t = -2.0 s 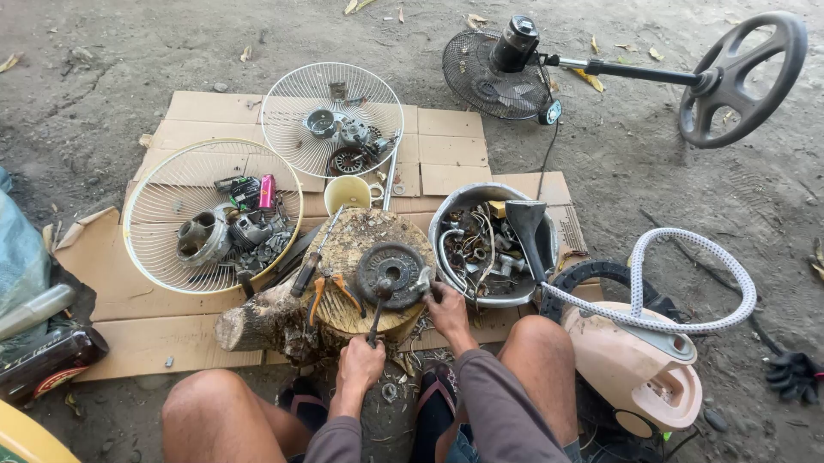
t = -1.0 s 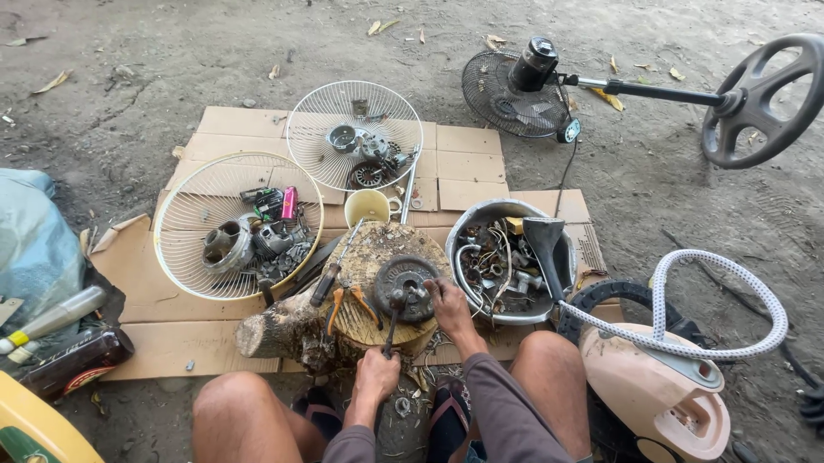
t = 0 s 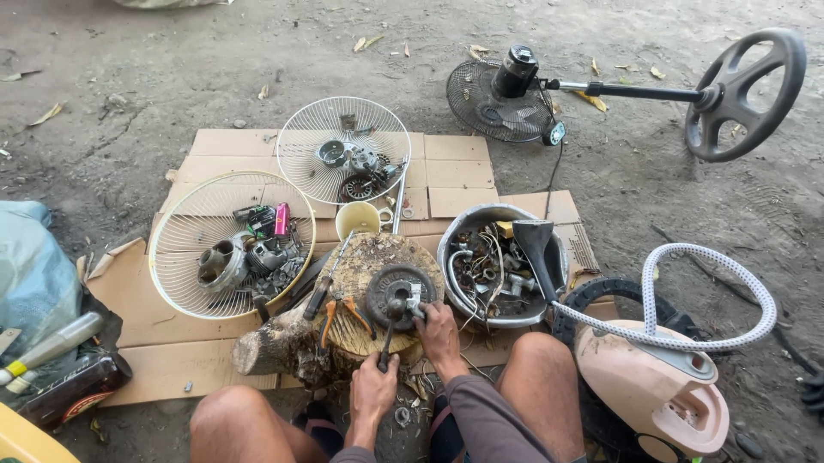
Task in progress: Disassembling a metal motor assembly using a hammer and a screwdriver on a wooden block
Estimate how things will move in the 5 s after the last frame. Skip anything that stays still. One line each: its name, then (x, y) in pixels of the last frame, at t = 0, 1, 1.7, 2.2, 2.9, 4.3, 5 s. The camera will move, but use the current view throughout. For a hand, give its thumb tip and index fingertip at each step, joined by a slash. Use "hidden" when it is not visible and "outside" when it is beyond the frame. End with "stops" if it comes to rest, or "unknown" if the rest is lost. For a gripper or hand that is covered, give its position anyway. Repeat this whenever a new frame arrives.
ball-peen hammer with black handle: (390, 334) (397, 291) (396, 289) (385, 320) (388, 328) (382, 312) (385, 320)
left hand: (394, 358)/(379, 355) (401, 317)/(402, 320) (403, 317)/(402, 325) (386, 344)/(390, 348) (386, 356)/(388, 358) (371, 315)/(377, 338) (395, 330)/(392, 338)
right hand: (418, 317)/(421, 303) (413, 319)/(415, 310) (411, 318)/(414, 311) (413, 318)/(412, 311) (416, 316)/(419, 311) (439, 279)/(419, 292) (438, 282)/(419, 306)

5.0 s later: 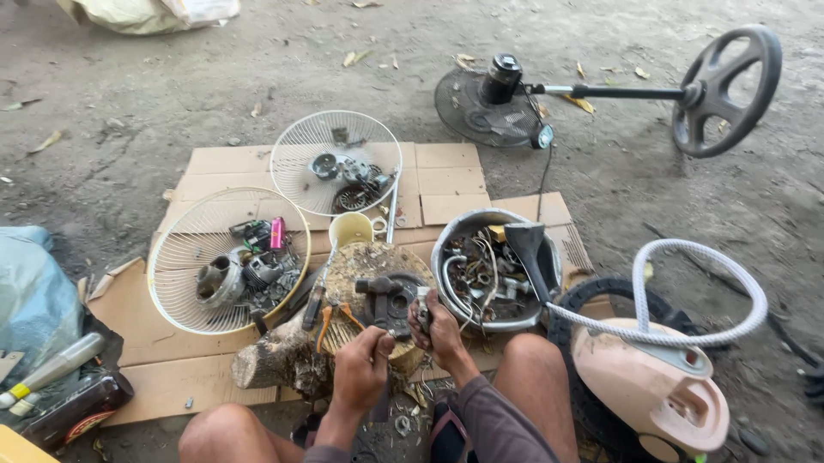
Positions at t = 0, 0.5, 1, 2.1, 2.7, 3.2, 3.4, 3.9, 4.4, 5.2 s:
ball-peen hammer with black handle: (381, 324) (381, 324) (381, 324) (382, 317) (381, 315) (382, 314) (383, 313) (379, 313) (387, 305) (403, 313)
left hand: (393, 338)/(390, 346) (336, 238)/(322, 236) (388, 321)/(388, 314) (392, 365)/(367, 332) (385, 362)/(362, 334) (391, 360)/(367, 335) (389, 362)/(368, 337) (384, 355)/(367, 337) (387, 352)/(387, 347) (414, 343)/(405, 329)
right hand: (434, 289)/(417, 313) (440, 293)/(422, 316) (433, 297)/(414, 320) (430, 320)/(434, 310) (429, 321)/(433, 309) (426, 325)/(435, 315) (433, 311)/(437, 307) (427, 322)/(435, 315) (424, 319)/(432, 313) (419, 323)/(425, 319)

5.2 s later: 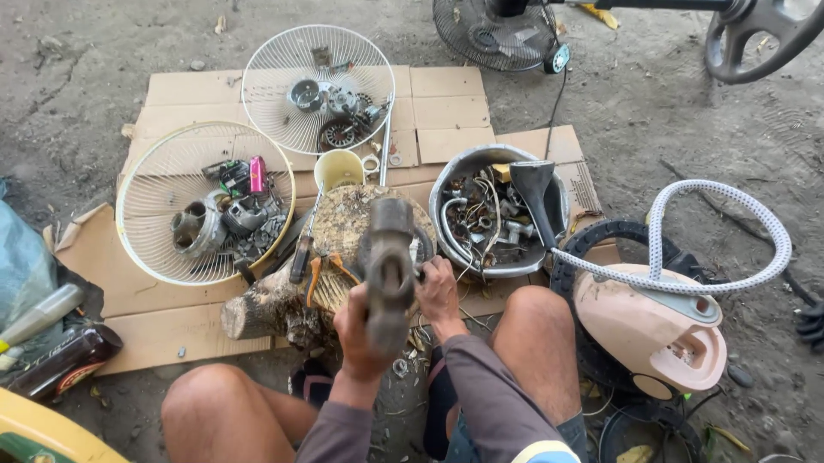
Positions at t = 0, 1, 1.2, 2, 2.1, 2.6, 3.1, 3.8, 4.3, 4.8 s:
ball-peen hammer with black handle: (388, 277) (372, 279) (372, 278) (373, 285) (374, 287) (375, 284) (394, 280) (375, 273) (390, 275) (406, 287)
left hand: (402, 303)/(391, 289) (377, 320)/(375, 325) (379, 319)/(374, 324) (378, 325)/(374, 329) (379, 327)/(376, 331) (376, 320)/(376, 324) (395, 313)/(393, 314) (380, 313)/(379, 319) (397, 310)/(394, 308) (400, 323)/(398, 316)
right hand: (411, 272)/(416, 267) (424, 253)/(423, 264) (422, 245)/(433, 252) (422, 260)/(416, 254) (428, 250)/(423, 236) (427, 263)/(424, 251) (431, 267)/(426, 254) (424, 265)/(420, 251) (425, 272)/(420, 261) (431, 267)/(421, 262)

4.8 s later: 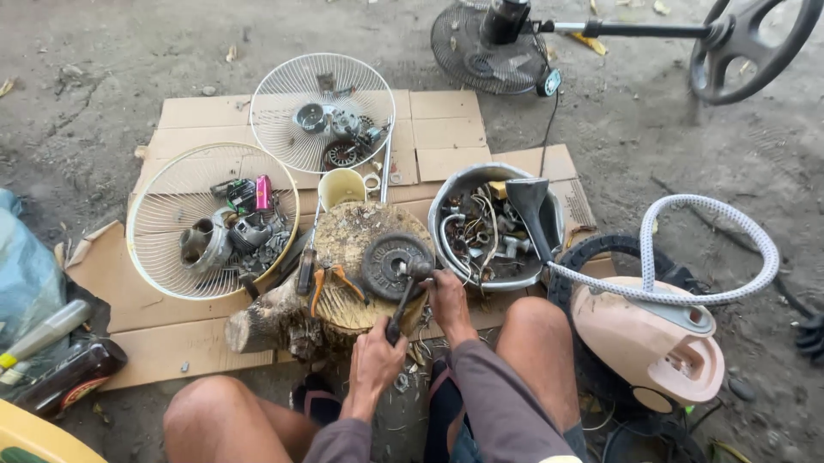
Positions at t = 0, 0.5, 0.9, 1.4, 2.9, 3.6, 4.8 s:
ball-peen hammer with black handle: (406, 301) (384, 277) (397, 263) stops
small silver metal fitting: (426, 282) (424, 269) (404, 282) (405, 285) (408, 281) (408, 279) (400, 282)
left hand: (400, 337)/(398, 330) (388, 316)/(372, 293) (397, 285)/(387, 268) (394, 292)/(388, 289) (288, 262)/(253, 255) (395, 292)/(397, 276) (397, 293)/(391, 271)
right hand: (430, 281)/(420, 276) (442, 280)/(438, 274) (416, 287)/(413, 277) (411, 297)/(407, 280) (409, 291)/(405, 277) (409, 289)/(408, 266) (400, 293)/(393, 299)

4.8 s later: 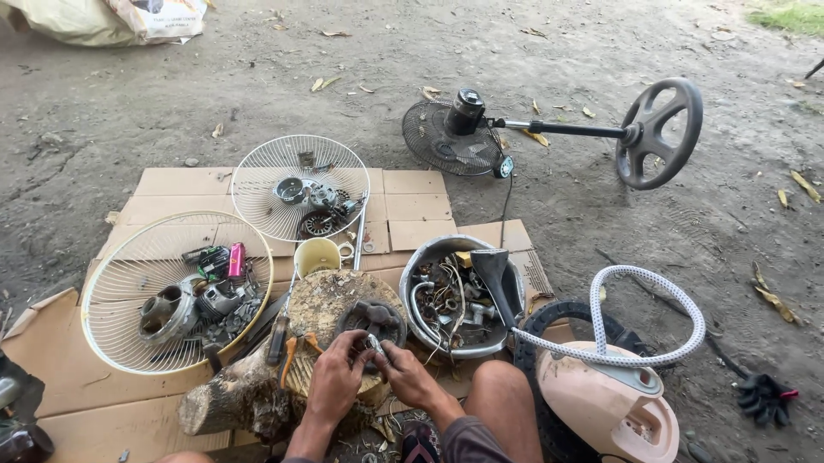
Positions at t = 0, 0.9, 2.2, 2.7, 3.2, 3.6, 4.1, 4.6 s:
ball-peen hammer with black handle: (373, 325) (373, 325) (385, 342) (390, 357) (376, 354) (380, 356) (383, 338) (376, 347)
small silver metal fitting: (373, 343) (376, 343) (406, 343) (403, 338) (401, 333) (402, 338) (404, 337) (396, 337)
left hand: (370, 356)/(364, 334) (365, 354)/(361, 343) (382, 381)/(378, 356) (382, 394)/(371, 382) (369, 394)/(364, 388) (371, 397)/(369, 389) (378, 372)/(372, 369) (370, 387)/(362, 382)
right hand: (374, 353)/(366, 361) (376, 360)/(372, 338) (405, 348)/(404, 337) (402, 346)/(399, 330) (395, 340)/(398, 327) (397, 341)/(393, 334) (396, 334)/(396, 335) (396, 343)/(395, 334)

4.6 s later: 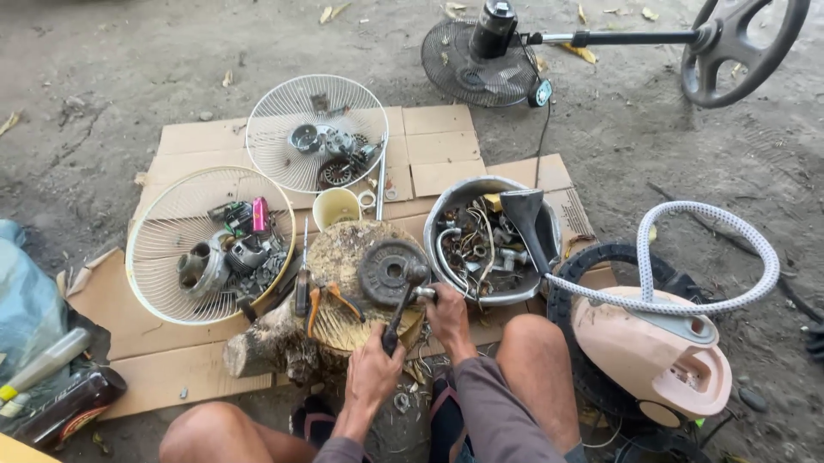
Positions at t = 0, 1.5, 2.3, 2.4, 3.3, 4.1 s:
ball-peen hammer with black handle: (402, 306) (362, 326) (365, 322) (365, 321) (382, 324) (364, 326)
small silver metal fitting: (425, 293) (408, 293) (407, 299) (406, 299) (405, 304) (397, 301)
left hand: (398, 345)/(390, 340) (368, 366)/(366, 373) (374, 362)/(372, 369) (374, 363)/(370, 368) (383, 362)/(379, 361) (375, 361)/(374, 369)
right hand: (425, 299)/(423, 290) (410, 301)/(407, 290) (410, 308)/(413, 296) (411, 306)/(413, 299) (402, 312)/(403, 308) (401, 309)/(405, 306)

